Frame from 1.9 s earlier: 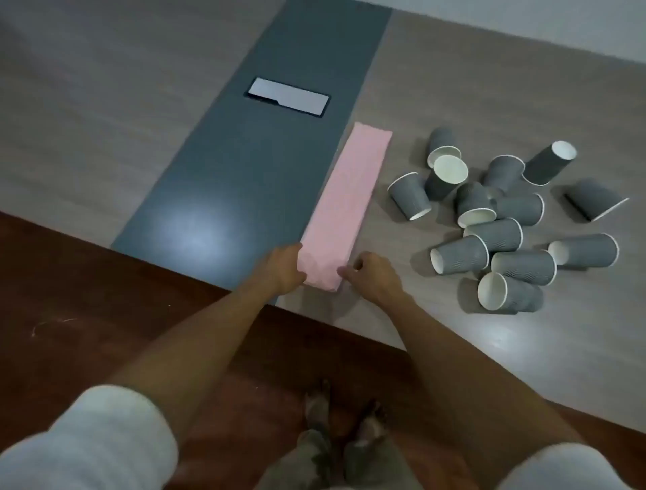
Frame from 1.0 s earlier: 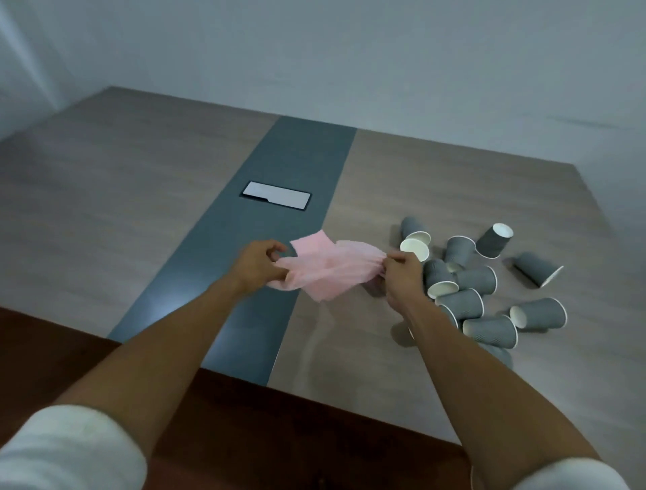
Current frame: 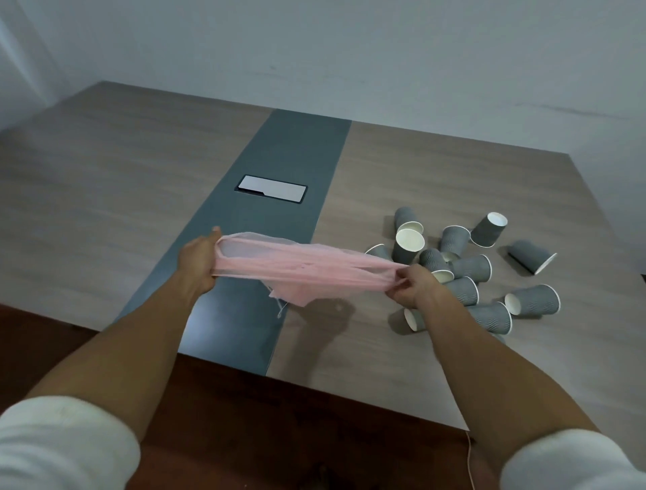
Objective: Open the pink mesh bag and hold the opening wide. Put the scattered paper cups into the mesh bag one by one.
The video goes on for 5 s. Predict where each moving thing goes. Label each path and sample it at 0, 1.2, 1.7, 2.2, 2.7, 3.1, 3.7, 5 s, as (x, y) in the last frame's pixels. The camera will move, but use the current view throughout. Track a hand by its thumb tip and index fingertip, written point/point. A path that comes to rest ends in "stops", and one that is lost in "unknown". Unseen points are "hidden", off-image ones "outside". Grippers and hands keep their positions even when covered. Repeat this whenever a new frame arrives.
pink mesh bag: (306, 269) (316, 280) (326, 300) (329, 297) (312, 303) (318, 314) (316, 276) (313, 249)
gray paper cup: (378, 253) (378, 253) (378, 253) (378, 253) (378, 253) (378, 253) (378, 253) (375, 274)
left hand: (221, 229)/(224, 238) (252, 243)/(264, 250) (314, 226)/(302, 238) (295, 260)/(303, 246) (283, 275)/(310, 256) (297, 275)/(264, 276) (255, 283)/(276, 234) (275, 259)/(274, 221)
right hand: (391, 283)/(389, 265) (403, 280)/(390, 276) (389, 294)/(379, 289) (421, 269)/(420, 268) (346, 312)/(343, 281) (351, 330)/(340, 293) (346, 264)/(351, 236) (381, 254)/(374, 245)

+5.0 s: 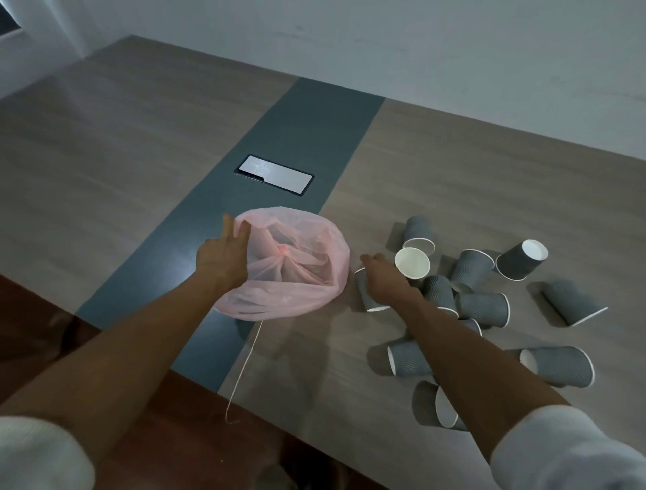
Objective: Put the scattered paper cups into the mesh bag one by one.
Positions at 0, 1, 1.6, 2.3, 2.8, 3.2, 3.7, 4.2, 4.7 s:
pink mesh bag: (286, 263) (312, 250) (310, 256) (337, 267) (337, 263) (338, 263) (337, 266) (337, 257) (370, 253)
gray paper cup: (370, 290) (353, 252) stops
gray paper cup: (412, 266) (420, 266) (342, 224) (360, 278) stops
gray paper cup: (419, 234) (419, 234) (419, 234) (418, 237) (374, 216) (350, 258) stops
gray paper cup: (440, 295) (440, 295) (440, 295) (440, 295) (440, 295) (440, 295) (432, 271) (384, 227) (384, 227)
left hand: (238, 271)/(244, 226) (279, 259)/(285, 198) (285, 273)/(283, 206) (314, 250)/(301, 224) (305, 238)/(308, 208) (309, 240)/(313, 206) (307, 225)/(312, 213) (307, 218)/(336, 196) (359, 210)/(392, 188)
right hand: (370, 277)/(367, 263) (382, 242)/(391, 234) (359, 240)/(362, 247) (429, 253)/(437, 233) (404, 221)/(400, 214) (417, 271)/(415, 258) (443, 256)/(435, 252) (395, 250)/(389, 250) (485, 264)/(485, 257)

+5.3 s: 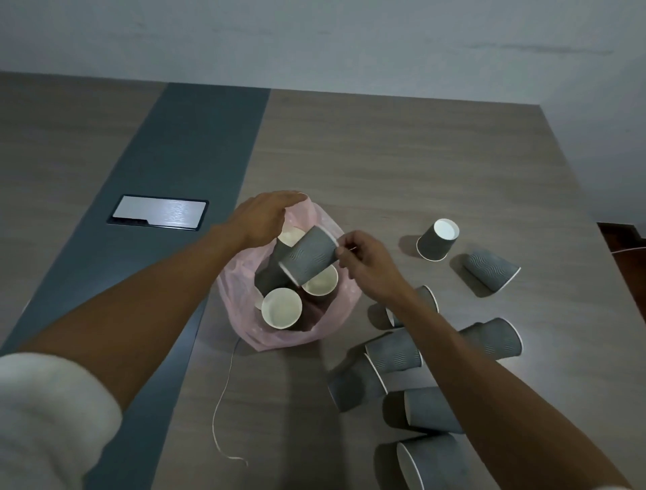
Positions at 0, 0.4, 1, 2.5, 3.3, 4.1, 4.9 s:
pink mesh bag: (290, 278) (286, 273) (297, 285) (290, 279) (271, 278) (285, 271) (271, 270)
gray paper cup: (309, 255) (293, 292) stops
gray paper cup: (432, 409) (432, 409) (432, 409) (396, 433) (258, 257) (315, 218) (315, 218)
gray paper cup: (432, 465) (432, 465) outside (385, 279) (385, 279) (399, 217) (276, 232)
left hand: (273, 212)/(300, 198) (271, 212)/(289, 190) (292, 242)/(307, 206) (271, 231)/(292, 198) (245, 222)/(282, 196) (284, 192)/(296, 192) (273, 203)/(290, 190)
right hand: (340, 251)/(337, 252) (436, 371)/(455, 361) outside (392, 401)/(432, 415) (305, 244)/(313, 242) (403, 216)/(418, 208) (300, 246)/(291, 238)

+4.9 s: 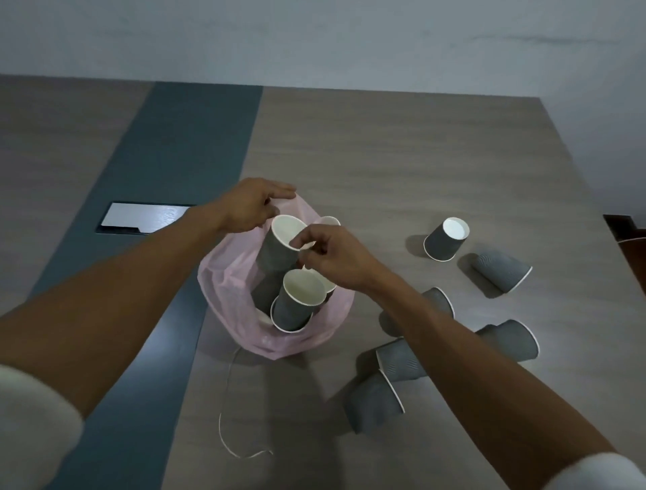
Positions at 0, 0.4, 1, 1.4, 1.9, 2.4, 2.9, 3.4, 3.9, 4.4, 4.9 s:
pink mesh bag: (275, 280) (276, 281) (326, 250) (339, 234) (342, 256) (337, 258) (328, 259) (339, 257) (337, 257) (333, 250) (333, 258)
gray paper cup: (283, 242) (303, 298) stops
gray paper cup: (432, 306) (432, 306) (432, 306) (432, 306) (432, 306) (422, 309) (369, 219) (382, 217) stops
gray paper cup: (402, 359) (402, 359) (402, 359) (402, 359) (402, 359) (402, 359) (402, 359) (402, 359) (410, 288) (345, 225) (344, 229)
left hand: (274, 208)/(292, 193) (268, 209)/(285, 195) (254, 210)/(265, 190) (254, 190)/(265, 166) (268, 220)/(281, 203) (282, 237)/(295, 217) (293, 210)/(307, 189) (305, 215)/(317, 201) (289, 218)/(307, 198) (282, 209)/(307, 183) (291, 226)/(307, 189)
right hand: (306, 255)/(296, 246) (352, 276)/(353, 277) (407, 206)/(408, 204) (430, 184)/(430, 177) (430, 203)/(432, 196) (437, 305)/(437, 312) (395, 228)/(391, 227) (417, 309)/(425, 307) (440, 275)/(439, 289) (375, 270)/(369, 274) (387, 395)/(387, 391)

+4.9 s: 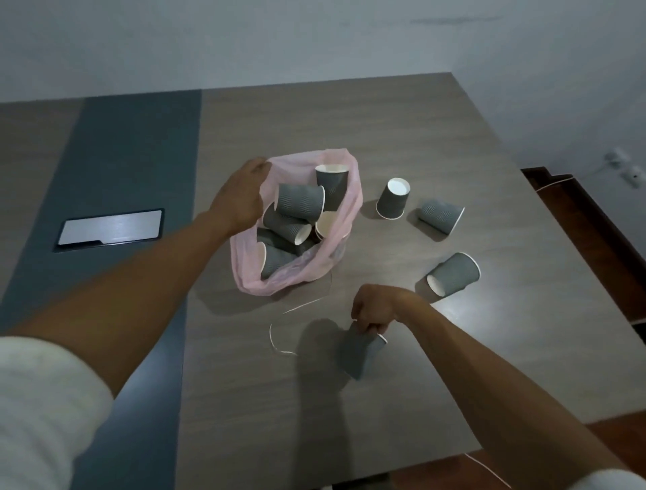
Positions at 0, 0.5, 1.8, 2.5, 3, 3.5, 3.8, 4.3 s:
pink mesh bag: (297, 222) (289, 219) (350, 226) (349, 227) stops
gray paper cup: (361, 350) (274, 217) (336, 248) stops
gray paper cup: (394, 198) (394, 198) (394, 198) (398, 153) (391, 228) stops
gray paper cup: (453, 275) (453, 275) (453, 275) (453, 275) (453, 275) (453, 275) (452, 277) (349, 178)
left hand: (253, 200)/(262, 165) (238, 201)/(250, 165) (288, 219)/(291, 212) (291, 227)/(282, 196) (295, 231)/(288, 197) (306, 231)/(294, 196) (306, 230)/(296, 200) (301, 233)/(281, 193)
right hand: (364, 327)/(364, 326) (295, 232)/(291, 229) (429, 182)/(419, 175) (416, 159)/(416, 157) (383, 208)/(392, 211) (434, 252)/(440, 241) (457, 257)/(458, 256) (376, 170)/(375, 175)

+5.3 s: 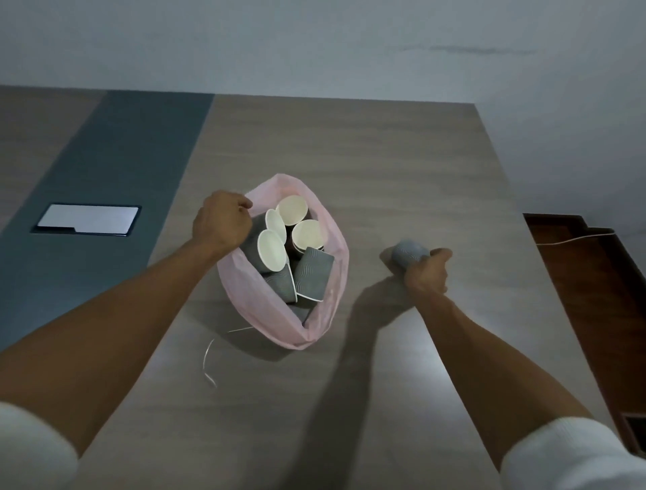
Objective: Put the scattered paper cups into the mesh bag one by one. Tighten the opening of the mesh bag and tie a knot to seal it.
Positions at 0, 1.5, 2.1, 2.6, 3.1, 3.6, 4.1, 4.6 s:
pink mesh bag: (286, 263) (281, 266) (284, 248) (291, 247) (309, 259) (312, 258) (315, 238) (321, 239)
gray paper cup: (411, 256) (303, 226) (303, 226) hidden hidden hidden hidden hidden
left hand: (236, 213)/(250, 208) (213, 209)/(210, 206) (183, 209)/(189, 196) (169, 191)/(164, 196) (171, 195)/(175, 194) (192, 198)/(198, 185) (177, 147)/(170, 153) (195, 130)/(167, 101)
right hand: (422, 266)/(434, 259) (346, 231)/(343, 238) (384, 183)/(370, 183) (447, 203)/(434, 199) (484, 207)/(471, 197) (451, 225)/(456, 206) (477, 165)/(473, 179) (465, 173)/(460, 184)

